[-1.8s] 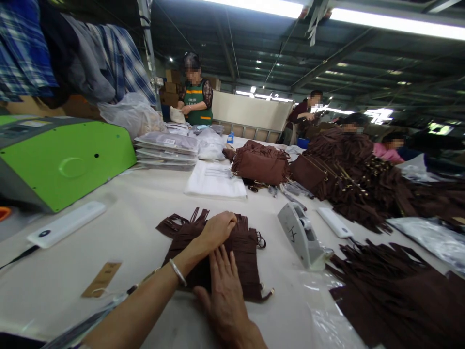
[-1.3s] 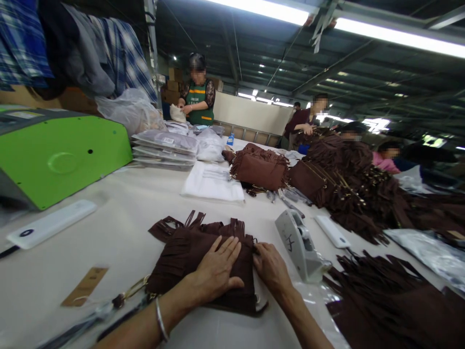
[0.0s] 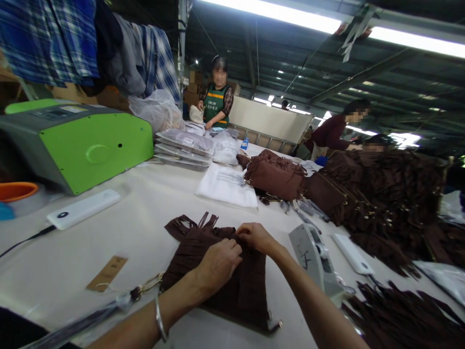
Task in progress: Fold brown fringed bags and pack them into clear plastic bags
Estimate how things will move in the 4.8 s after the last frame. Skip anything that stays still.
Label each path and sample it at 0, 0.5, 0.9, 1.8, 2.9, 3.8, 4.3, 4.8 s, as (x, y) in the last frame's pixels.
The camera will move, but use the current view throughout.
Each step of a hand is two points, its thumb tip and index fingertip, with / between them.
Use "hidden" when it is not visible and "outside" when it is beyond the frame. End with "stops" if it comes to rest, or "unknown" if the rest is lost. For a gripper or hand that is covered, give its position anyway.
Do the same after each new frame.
left hand: (238, 260)/(239, 260) (241, 241)/(245, 241) (245, 239)/(247, 241) (242, 240)/(249, 238) (246, 245)/(252, 248) (240, 249)/(244, 252) (174, 238)/(176, 241) (169, 240)/(170, 235)
right hand: (241, 237)/(235, 238) (262, 247)/(259, 251) (258, 250)/(252, 251) (267, 253)/(262, 250) (272, 228)/(271, 231) (246, 270)/(249, 249) (234, 271)/(238, 247) (225, 272)/(229, 248)

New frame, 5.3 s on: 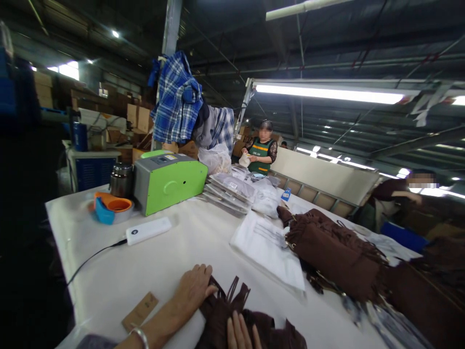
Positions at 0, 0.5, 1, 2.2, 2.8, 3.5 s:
brown fringed bag: (247, 328) (250, 346) outside outside outside outside
left hand: (210, 285)/(211, 272) (227, 288)/(221, 292) (218, 284)/(219, 283) outside/(238, 329) (211, 330)/(216, 332) (219, 341)/outside

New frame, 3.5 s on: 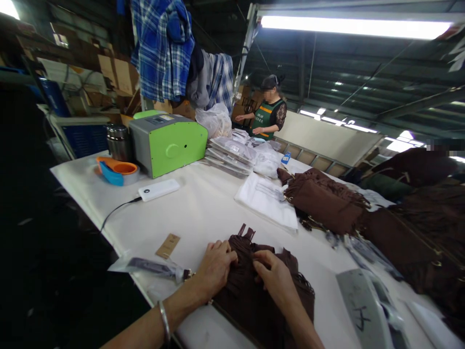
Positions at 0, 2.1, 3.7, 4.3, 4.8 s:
brown fringed bag: (256, 293) (252, 260) (256, 288) (251, 297) (255, 281)
left hand: (231, 260)/(237, 265) (244, 222)/(236, 229) (251, 235)/(259, 228) (244, 250)/(246, 253) (222, 276)/(226, 277)
right hand: (256, 262)/(252, 256) (295, 246)/(295, 256) (308, 272)/(300, 269) (257, 259)/(250, 256) (245, 288)/(241, 290)

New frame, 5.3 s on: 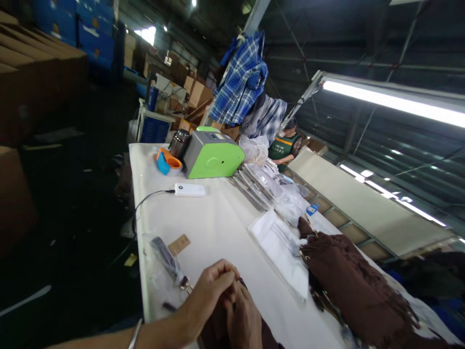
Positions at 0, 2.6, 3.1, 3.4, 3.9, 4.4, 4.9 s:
brown fringed bag: (232, 325) (229, 277) (229, 277) (229, 277) (229, 277) (227, 348) outside
light blue mask packet: hidden (286, 223) (287, 222) (293, 230) (324, 320) (332, 332) (332, 332)
left hand: (237, 270)/(237, 277) (258, 226)/(257, 226) (285, 233)/(283, 226) (290, 233)/(287, 227) (303, 324)/(311, 312) (289, 314)/(298, 319) outside

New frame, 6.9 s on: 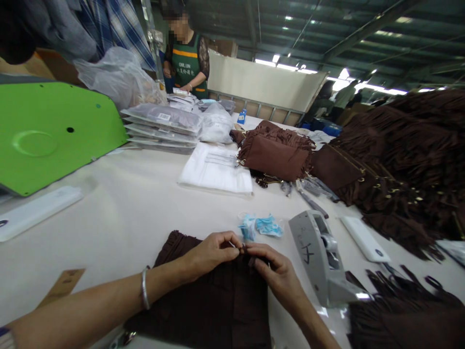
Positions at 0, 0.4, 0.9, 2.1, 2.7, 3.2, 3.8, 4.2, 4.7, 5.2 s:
brown fringed bag: (206, 294) (205, 285) (205, 275) (214, 276) (213, 287) (214, 293) stops
light blue mask packet: (268, 227) (268, 227) (268, 227) (302, 229) (236, 236) (257, 224) stops
light blue mask packet: (248, 229) (248, 229) (254, 228) (308, 220) (464, 323) stops
left hand: (241, 254)/(243, 253) (246, 315)/(248, 314) (248, 337)/(269, 292) (217, 280)/(225, 252) (172, 260)/(167, 267) (200, 285)/(212, 244) (234, 313)/(250, 263) (245, 297)/(252, 284) (241, 285)/(245, 289) (261, 266)/(258, 262)
right hand: (257, 258)/(251, 254) (253, 270)/(242, 259) (261, 242)/(258, 236) (276, 244)/(280, 239) (232, 248)/(233, 252) (257, 267)/(254, 258) (258, 294)/(250, 293) (262, 295)/(262, 296) (269, 288)/(266, 287) (275, 284)/(274, 283)

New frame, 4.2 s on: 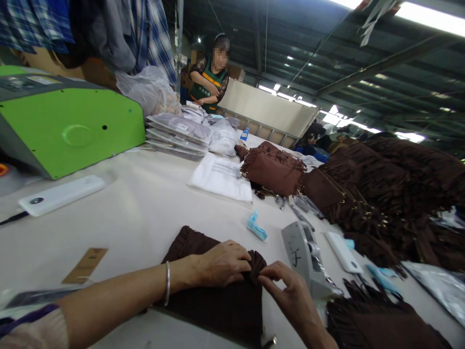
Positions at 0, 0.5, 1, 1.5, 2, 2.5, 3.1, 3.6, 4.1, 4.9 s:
left hand: (246, 283)/(251, 274) (242, 274)/(245, 277) (258, 262)/(255, 259) (256, 282)/(258, 281) (242, 268)/(256, 263) (257, 265)/(258, 268) (254, 297)/(257, 291) (195, 277)/(208, 240) (193, 272)/(202, 236) (238, 270)/(235, 275)
right hand: (259, 281)/(259, 283) (265, 278)/(262, 278) (271, 272)/(269, 273) (265, 278)/(262, 274) (274, 285)/(267, 281) (256, 289)/(253, 290) (264, 298)/(256, 284) (219, 296)/(225, 257) (241, 266)/(243, 241) (265, 253)/(255, 241)

